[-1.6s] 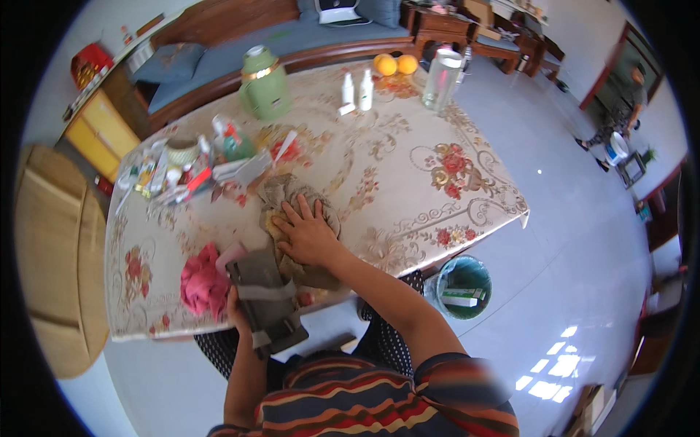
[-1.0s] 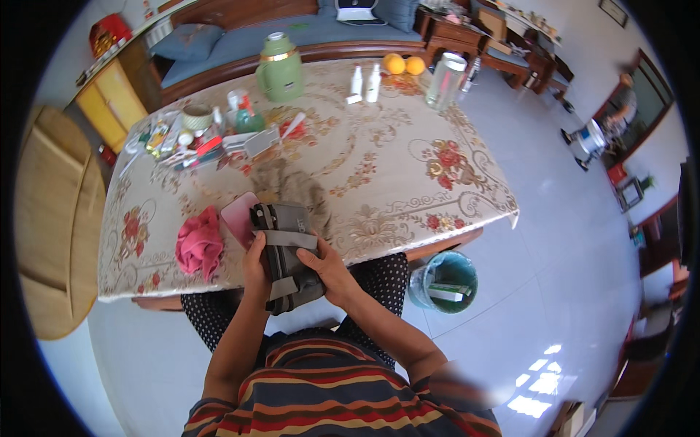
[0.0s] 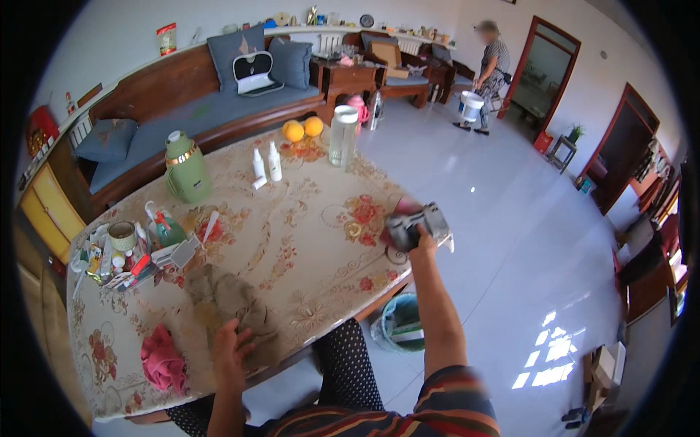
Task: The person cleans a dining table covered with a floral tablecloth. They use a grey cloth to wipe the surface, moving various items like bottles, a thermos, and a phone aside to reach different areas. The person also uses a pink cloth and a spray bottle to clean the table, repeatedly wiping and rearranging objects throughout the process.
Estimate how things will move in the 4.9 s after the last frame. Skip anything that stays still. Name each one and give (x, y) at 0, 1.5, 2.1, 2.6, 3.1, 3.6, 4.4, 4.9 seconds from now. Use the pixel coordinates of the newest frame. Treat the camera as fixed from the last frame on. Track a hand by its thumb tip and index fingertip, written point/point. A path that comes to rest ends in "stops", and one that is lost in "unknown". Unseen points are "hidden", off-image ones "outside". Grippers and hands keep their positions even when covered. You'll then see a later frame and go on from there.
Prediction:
grey cloth: (232, 311) (232, 315) (226, 320) (221, 319) (307, 220) (312, 181) (226, 294) (237, 321)
grey pouch with straps: (418, 227) (406, 211) (429, 231) stops
phone in pink case: (406, 208) (384, 199) (393, 205) stops
left hand: (228, 333)/(231, 322) (229, 358)/(233, 357) (242, 357)/(244, 351) (172, 365)/(163, 352) (177, 377)/(156, 358) (176, 378)/(154, 364) (180, 370)/(160, 353) (175, 370)/(164, 359)
right hand: (416, 224)/(421, 222) (411, 211)/(422, 200) (422, 224)/(430, 222) (212, 330)/(204, 304) (297, 218)/(298, 206) (303, 175)/(307, 166) (224, 295)/(223, 275) (244, 320)/(234, 305)

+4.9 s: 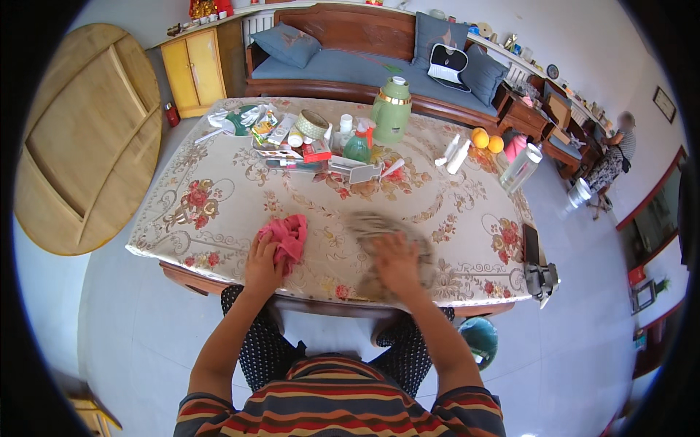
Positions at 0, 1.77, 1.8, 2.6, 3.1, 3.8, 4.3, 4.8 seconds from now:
grey cloth: (392, 253) (446, 253) stops
pink cloth: (283, 240) (390, 251) stops
white spray bottle: (451, 147) (451, 147) (451, 147) (454, 138) (333, 92) (288, 133) (292, 146) (284, 115)
white spray bottle: (458, 157) (458, 157) (458, 157) (453, 148) (340, 101) (297, 138) (294, 132) (288, 115)
left hand: (280, 258)/(277, 243) (378, 306)/(366, 309) (378, 307)/(365, 311) (381, 308)/(375, 309) (387, 313)/(379, 309) (381, 301)/(372, 301) stops
right hand: (379, 257)/(378, 240) (465, 159)/(487, 152) (466, 157)/(488, 152) (465, 130)/(470, 129) (351, 74)/(354, 71) (292, 124)/(295, 118) (293, 141)/(295, 134) (293, 116)/(287, 109)

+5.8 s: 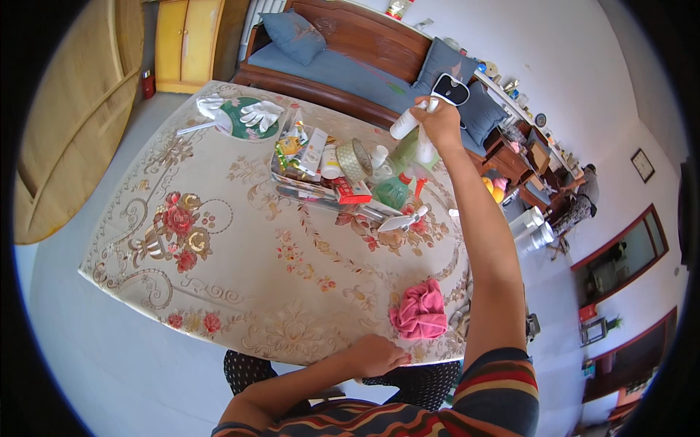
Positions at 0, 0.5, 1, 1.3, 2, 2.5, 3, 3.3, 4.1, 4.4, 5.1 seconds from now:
white spray bottle: (406, 122) (397, 148) (377, 155) stops
white spray bottle: (427, 142) (421, 153) (406, 167) (408, 151) (389, 156) (389, 157) (392, 156) (407, 147) (390, 159) stops
right hand: (412, 110)/(418, 102) (400, 141)/(399, 133) (380, 150)/(379, 143) (392, 137)/(394, 125) (392, 150)/(392, 140) (391, 150)/(393, 143) (396, 144)/(398, 139) (410, 137)/(414, 133) (393, 149)/(401, 147) (390, 150)/(392, 144) (393, 159)/(387, 150)

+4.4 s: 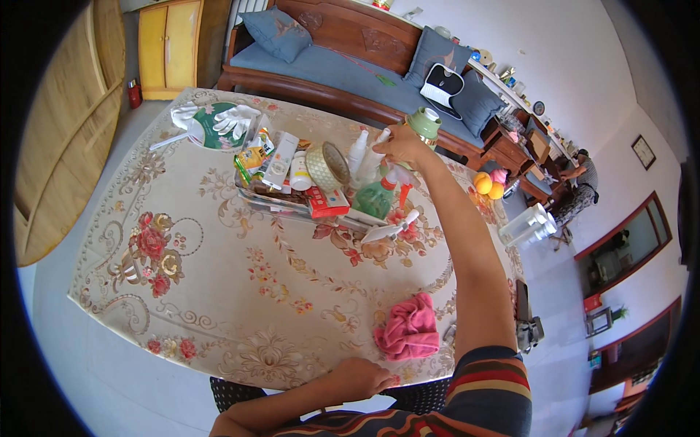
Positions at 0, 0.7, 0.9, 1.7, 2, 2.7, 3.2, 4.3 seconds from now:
white spray bottle: (372, 158) (369, 164) (371, 160) (376, 159) (371, 158) (377, 158) (394, 143) (391, 148)
right hand: (373, 151)/(374, 143) (375, 161)/(369, 151) (374, 159)/(367, 145) (386, 142)/(385, 148) (373, 152)/(376, 153) (387, 136)/(390, 148) (390, 127)/(391, 121) (372, 135)/(375, 136)

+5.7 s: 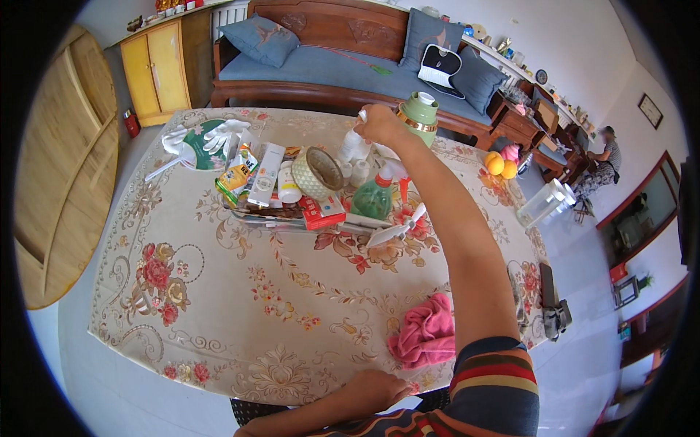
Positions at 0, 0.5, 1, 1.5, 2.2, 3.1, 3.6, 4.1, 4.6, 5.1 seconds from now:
white spray bottle: (363, 140) (375, 130) (368, 154) (361, 148) (340, 136) (339, 149) stops
small white pill bottle: hidden hidden hidden hidden hidden (460, 201) (463, 180) (282, 142) (258, 170) (286, 204)
left hand: (411, 392)/(394, 392) (412, 392)/(393, 392) (414, 392)/(397, 390) (414, 390)/(399, 389) (413, 390)/(398, 388) (406, 393)/(387, 394) (409, 393)/(394, 394) (416, 389)/(401, 388) (419, 386)/(405, 384) (420, 384)/(406, 382)
right hand: (357, 129)/(363, 124) (375, 97)/(375, 99) (368, 121)/(377, 115) (353, 136)/(360, 123) (338, 148)/(349, 136) (475, 193)/(466, 180) (459, 182)/(460, 170) (293, 150)/(281, 134) (269, 178)/(259, 162) (301, 207)/(280, 195)

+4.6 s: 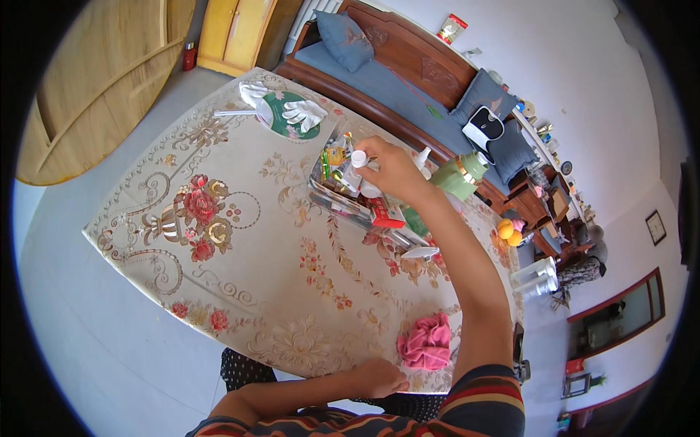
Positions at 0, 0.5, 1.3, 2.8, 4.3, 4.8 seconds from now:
small white pill bottle: (359, 160) (364, 197) (363, 205) stops
flat grey case: (419, 252) (419, 252) (419, 252) (420, 207) (350, 172) (350, 172)
left hand: (406, 388)/(391, 384) (408, 386)/(393, 383) (402, 385)/(383, 380) (412, 217)/(401, 193) (414, 212)/(401, 187) (429, 253)/(431, 242)
right hand: (362, 170)/(359, 153) (370, 204)/(361, 187) (434, 316)/(444, 298) (407, 327)/(417, 312) stops

